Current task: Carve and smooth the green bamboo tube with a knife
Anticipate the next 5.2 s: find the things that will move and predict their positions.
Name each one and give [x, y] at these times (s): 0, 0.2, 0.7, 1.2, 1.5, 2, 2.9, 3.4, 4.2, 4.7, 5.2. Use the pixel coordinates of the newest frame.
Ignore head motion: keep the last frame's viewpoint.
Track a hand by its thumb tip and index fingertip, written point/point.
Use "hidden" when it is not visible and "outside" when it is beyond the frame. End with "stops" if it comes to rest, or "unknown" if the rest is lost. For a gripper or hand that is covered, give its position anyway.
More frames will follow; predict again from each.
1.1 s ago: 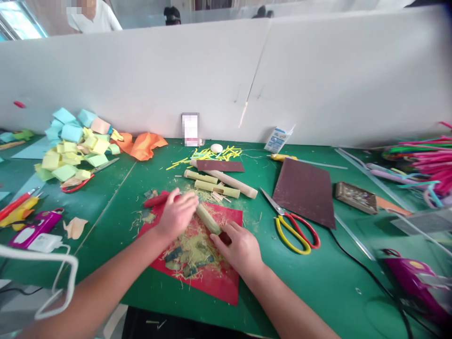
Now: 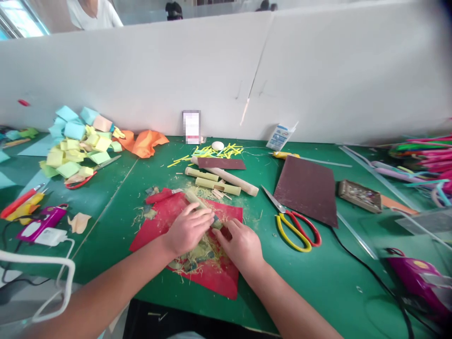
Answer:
small blue-gray sandpaper piece: [214, 218] [212, 216] [208, 209] [197, 198] hidden hidden hidden hidden [180, 193] [184, 195] [188, 198]
left hand: [200, 217]/[211, 213] [196, 209]/[206, 206] [204, 214]/[212, 211] [198, 199]/[203, 195] [197, 199]/[203, 195] [184, 186]/[188, 182] [183, 185]/[187, 182] [183, 185]/[187, 183] [187, 191]/[191, 189] [182, 188]/[187, 186] [186, 189]/[189, 186]
right hand: [218, 228]/[225, 234] [218, 227]/[226, 233] [219, 226]/[225, 227] [221, 225]/[224, 221] [221, 225]/[224, 221] [212, 221]/[217, 211] [220, 218]/[220, 215] [223, 219]/[223, 215] [228, 217]/[230, 214] [222, 221]/[221, 210] [220, 226]/[223, 219]

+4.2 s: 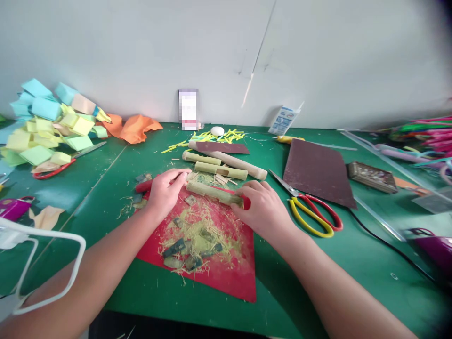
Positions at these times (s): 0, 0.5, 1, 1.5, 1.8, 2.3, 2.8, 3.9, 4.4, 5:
green bamboo tube with cut slot: [214, 193] [210, 193] [212, 193] [218, 187] [238, 187] [240, 193] [236, 201] [230, 230] [229, 230] [228, 221]
small blue-gray sandpaper piece: [178, 176] [183, 178] [189, 179] [195, 181] [195, 182] [194, 184] [194, 186] [200, 204] [198, 195] [197, 190]
left hand: [187, 173]/[190, 172] [180, 169]/[186, 169] [184, 170]/[188, 169] [197, 185]/[202, 177] [196, 186]/[203, 176] [196, 187]/[203, 178] [199, 187]/[204, 180] [208, 197]/[212, 193] [202, 189]/[204, 179] [204, 193]/[204, 183]
right hand: [235, 203]/[237, 200] [229, 208]/[227, 195] [227, 213]/[229, 206] [226, 195]/[230, 188] [244, 188]/[249, 177] [244, 188]/[245, 178] [244, 185]/[237, 177] [211, 210]/[209, 190] [224, 226]/[220, 205] [221, 218]/[214, 200]

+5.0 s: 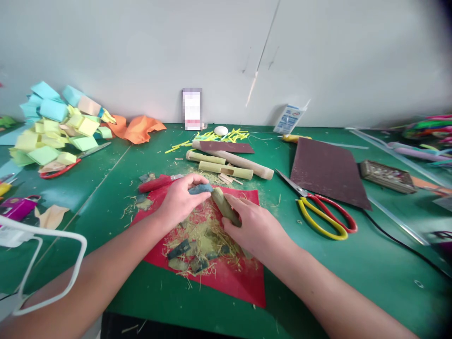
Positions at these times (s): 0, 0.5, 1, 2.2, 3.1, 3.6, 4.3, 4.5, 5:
green bamboo tube with cut slot: [234, 221] [229, 214] [229, 217] [228, 221] [226, 221] [226, 218] [228, 218] [226, 214] [225, 214]
small blue-gray sandpaper piece: [201, 189] [204, 193] [204, 194] [214, 200] [217, 205] [211, 201] [203, 196] [201, 195] [190, 184]
left hand: [209, 193]/[208, 183] [209, 196]/[215, 188] [212, 196]/[213, 193] [214, 197]/[212, 202] [214, 201]/[212, 206] [214, 198]/[213, 203] [215, 198]/[214, 202] [215, 198]/[214, 203] [200, 180]/[202, 182]
right hand: [227, 218]/[219, 200] [224, 214]/[217, 201] [224, 219]/[218, 198] [223, 219]/[221, 213] stops

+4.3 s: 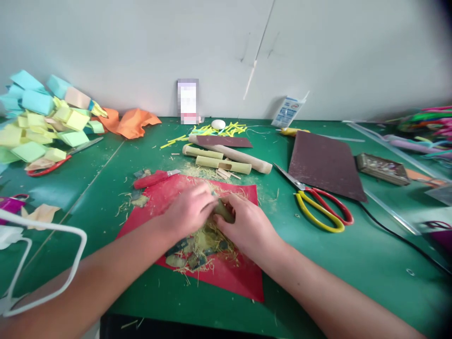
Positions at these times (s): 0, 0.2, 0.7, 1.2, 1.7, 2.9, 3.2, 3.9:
green bamboo tube with cut slot: [226, 213] [225, 209] [224, 209] [225, 207] [226, 208] [226, 207] [227, 206] [229, 203]
small blue-gray sandpaper piece: [200, 191] [199, 190] [187, 179] [197, 184] hidden [194, 182] [194, 183] [189, 177]
left hand: [213, 193]/[212, 197] [213, 193]/[212, 198] [198, 175]/[199, 177] [206, 182]/[210, 180] [214, 190]/[214, 195] [207, 181]/[211, 179] [208, 181]/[207, 187] [204, 178]/[204, 177]
right hand: [221, 215]/[221, 210] [221, 215]/[221, 209] [221, 213]/[222, 208] [221, 210]/[221, 200] [222, 210]/[225, 209] [222, 210]/[220, 202] [222, 210]/[220, 202] [234, 211]/[224, 198]

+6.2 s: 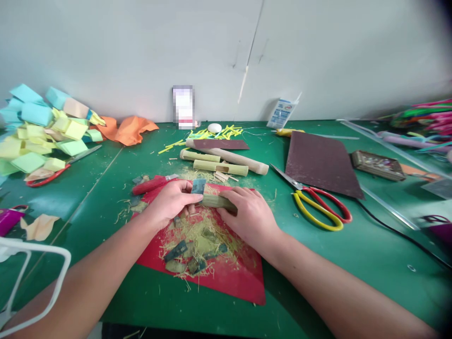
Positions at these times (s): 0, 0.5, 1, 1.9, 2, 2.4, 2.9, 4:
right hand: [223, 206]/[220, 198] [222, 208]/[219, 201] [221, 209]/[220, 203] [221, 209]/[220, 202] [221, 210]/[219, 201] [220, 209]/[219, 201] [220, 204]/[220, 198] [219, 198]/[220, 194]

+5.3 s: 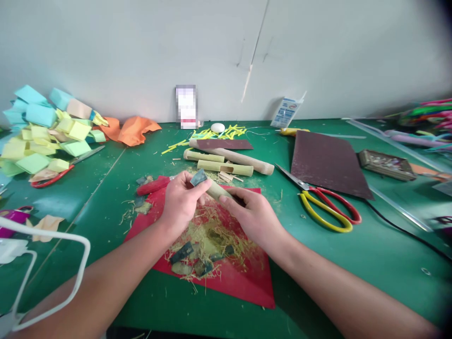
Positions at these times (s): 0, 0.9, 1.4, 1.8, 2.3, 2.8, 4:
green bamboo tube with cut slot: [222, 194] [225, 192] [224, 194] [223, 194] [227, 195] [230, 203] [227, 204]
small blue-gray sandpaper piece: [198, 178] [200, 186] [200, 181] [200, 177] [198, 181] [203, 188] [202, 193]
left hand: [210, 180]/[199, 188] [217, 183]/[205, 190] [214, 181]/[203, 188] [213, 180]/[202, 188] [208, 188]/[204, 188] [210, 196]/[203, 196] [209, 201]/[197, 198]
right hand: [221, 197]/[218, 196] [221, 194]/[218, 196] [221, 194]/[218, 196] [222, 196]/[220, 195] [226, 200]/[226, 193] [226, 208]/[231, 208] [225, 209]/[226, 204]

